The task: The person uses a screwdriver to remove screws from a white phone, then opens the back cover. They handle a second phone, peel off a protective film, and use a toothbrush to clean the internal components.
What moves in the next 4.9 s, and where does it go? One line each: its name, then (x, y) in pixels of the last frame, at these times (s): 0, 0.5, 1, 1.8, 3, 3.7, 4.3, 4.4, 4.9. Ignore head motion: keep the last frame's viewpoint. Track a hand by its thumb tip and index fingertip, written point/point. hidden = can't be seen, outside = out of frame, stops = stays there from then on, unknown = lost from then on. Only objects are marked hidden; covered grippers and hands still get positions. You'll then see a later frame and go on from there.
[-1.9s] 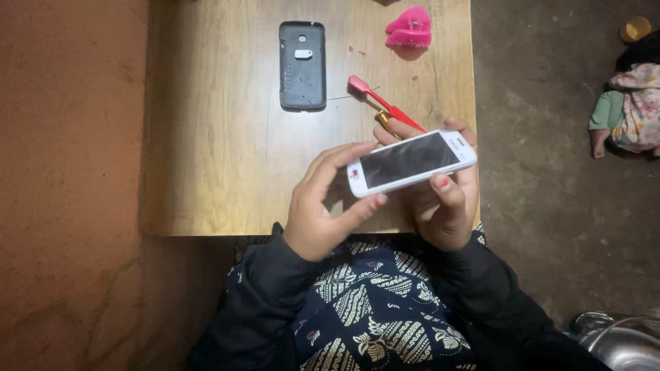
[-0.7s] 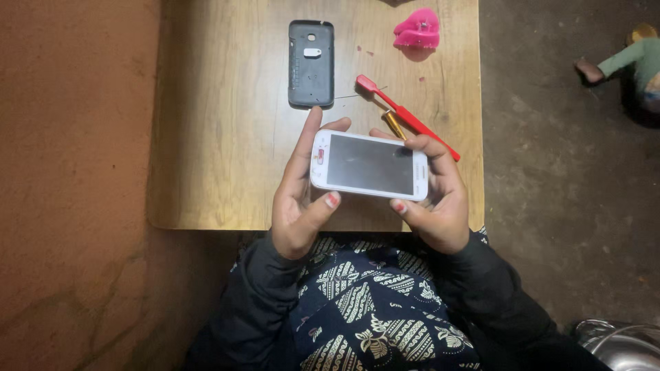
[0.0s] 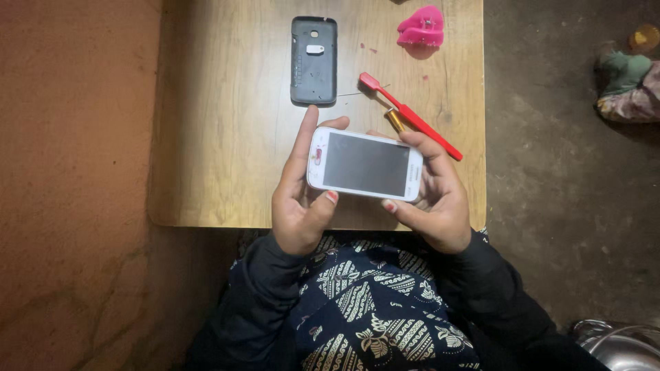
white phone screen panel with orange flex cable: (365, 165) (358, 158) (366, 162) (378, 139) (376, 146) (355, 166) (360, 195) (357, 198) (359, 203)
white phone body with teal inner frame: (365, 168) (349, 185) (351, 184) (354, 183) (256, 156) (220, 149) stops
left hand: (336, 190)/(312, 113) (327, 166)/(313, 115) (329, 161)/(320, 117) (322, 164)/(320, 122) (224, 153)/(217, 120) (278, 163)/(277, 128) (354, 190)/(355, 152) (352, 183)/(351, 151) (357, 174)/(358, 170)
right hand: (388, 204)/(403, 135) (380, 200)/(395, 133) (409, 199)/(390, 146) (415, 169)/(402, 165) (429, 158)/(396, 159) (408, 171)/(389, 182) (400, 167)/(385, 160) (387, 181)/(385, 145) (397, 172)/(384, 167)

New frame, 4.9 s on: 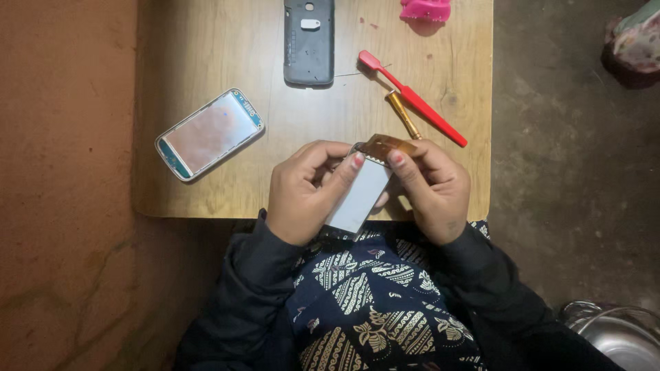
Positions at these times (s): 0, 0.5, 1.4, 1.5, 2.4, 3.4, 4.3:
white phone screen panel with orange flex cable: (357, 191) (361, 198) (367, 211) (366, 212) (357, 186) (354, 200) (357, 198)
gold screwdriver: (405, 116) (405, 116) (405, 116) (405, 116) (408, 118) (467, 159) (429, 183)
left hand: (356, 161)/(356, 156) (358, 164)/(363, 155) (353, 165)/(360, 168) (352, 167)/(358, 171) (328, 139)/(335, 153) (332, 145)/(329, 165) (333, 148)/(332, 165)
right hand: (397, 158)/(383, 153) (407, 151)/(390, 149) (397, 161)/(400, 123) (395, 164)/(396, 127) (408, 137)/(421, 128) (472, 156)/(468, 156) (429, 190)/(442, 175)

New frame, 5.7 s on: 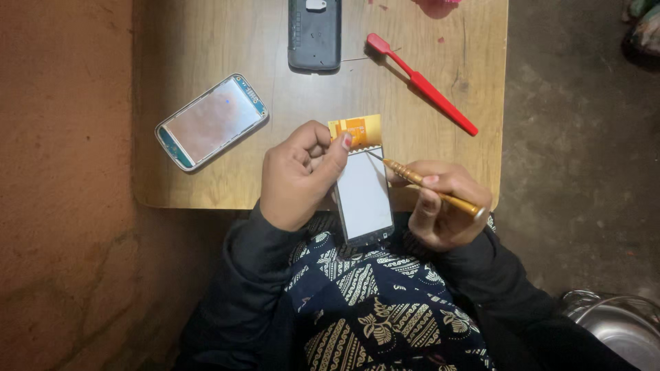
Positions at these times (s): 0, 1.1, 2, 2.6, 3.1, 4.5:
white phone screen panel with orange flex cable: (363, 195) (367, 169) (396, 141) (400, 142) (400, 143) (462, 208)
gold screwdriver: (430, 185) (392, 130) (429, 95) stops
left hand: (346, 143)/(338, 157) (322, 129)/(327, 137) (344, 137)/(342, 131) (350, 148)/(340, 118) (349, 149)/(337, 124) (388, 263)/(382, 208)
right hand: (419, 195)/(436, 175) (399, 165)/(392, 143) (408, 158)/(412, 149) (415, 142)/(417, 142) (414, 146)/(418, 144) (510, 187)/(505, 109)

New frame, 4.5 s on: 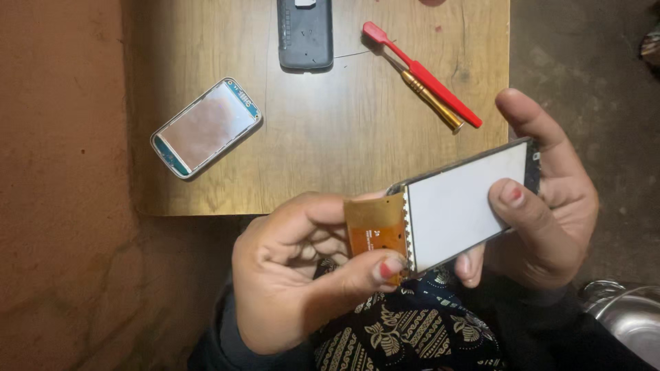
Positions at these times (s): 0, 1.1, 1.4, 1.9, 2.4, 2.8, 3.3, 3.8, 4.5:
white phone screen panel with orange flex cable: (464, 206) (573, 160) (571, 160) (562, 168) (542, 167) (521, 130) (483, 97) (450, 93) (438, 151)
left hand: (388, 266)/(380, 209) (391, 205)/(344, 221) (391, 204)/(346, 216) (388, 219)/(344, 218) (357, 167)/(340, 144) (396, 170)/(395, 152) (389, 150)/(384, 125) (339, 91)/(317, 78) (381, 148)/(386, 118)
right hand: (514, 182)/(508, 99) (630, 139)/(524, 109) (625, 125)/(581, 54) (581, 159)/(564, 118) (610, 176)/(525, 166) (540, 139)/(571, 119) (635, 72)/(507, 91) (610, 85)/(445, 85) (520, 117)/(515, 83)

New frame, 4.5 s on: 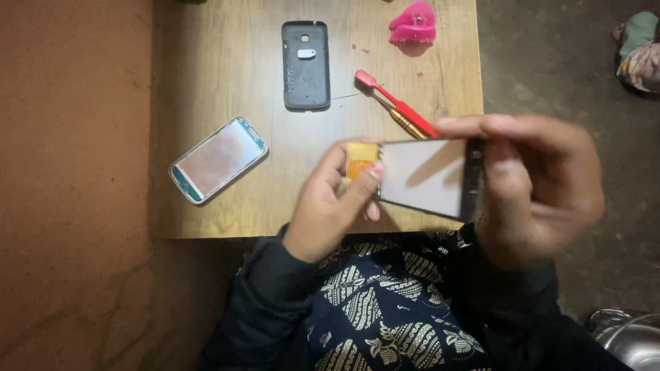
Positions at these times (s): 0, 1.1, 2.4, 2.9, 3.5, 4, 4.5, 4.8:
white phone screen panel with orange flex cable: (425, 177) (408, 125) (389, 130) (376, 137) (390, 126) (394, 126) (401, 128) (403, 131)
left hand: (375, 176)/(379, 149) (383, 192)/(358, 123) (387, 172)/(353, 119) (378, 173)/(339, 114) (350, 167)/(321, 118) (382, 174)/(358, 127) (387, 181)/(355, 141) (377, 184)/(362, 151)
right hand: (488, 147)/(481, 120) (426, 152)/(424, 143) (411, 159)/(408, 156) (397, 165)/(396, 158) (409, 153)/(402, 146) (418, 147)/(410, 144) (425, 153)/(417, 148) (417, 156)/(412, 138)

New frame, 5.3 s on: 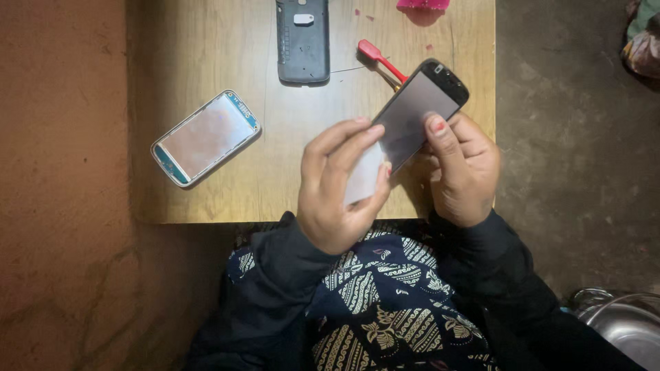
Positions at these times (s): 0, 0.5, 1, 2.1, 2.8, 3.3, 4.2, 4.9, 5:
white phone screen panel with orange flex cable: (415, 116) (413, 106) (408, 111) (364, 132) (391, 140) (379, 133) (376, 142) (369, 146) (369, 147)
left hand: (385, 165)/(373, 128) (379, 158)/(358, 124) (373, 150)/(362, 104) (375, 168)/(387, 151) (378, 169)/(375, 123) (368, 168)/(365, 116) (393, 178)/(367, 114) (392, 169)/(358, 113) (391, 169)/(358, 116)
right hand: (439, 122)/(423, 126) (400, 145)/(422, 103) (422, 145)/(422, 118) (400, 148)/(414, 107) (375, 179)/(416, 102) (398, 169)/(432, 92) (428, 141)/(406, 106) (408, 155)/(393, 117) (407, 156)/(393, 118)

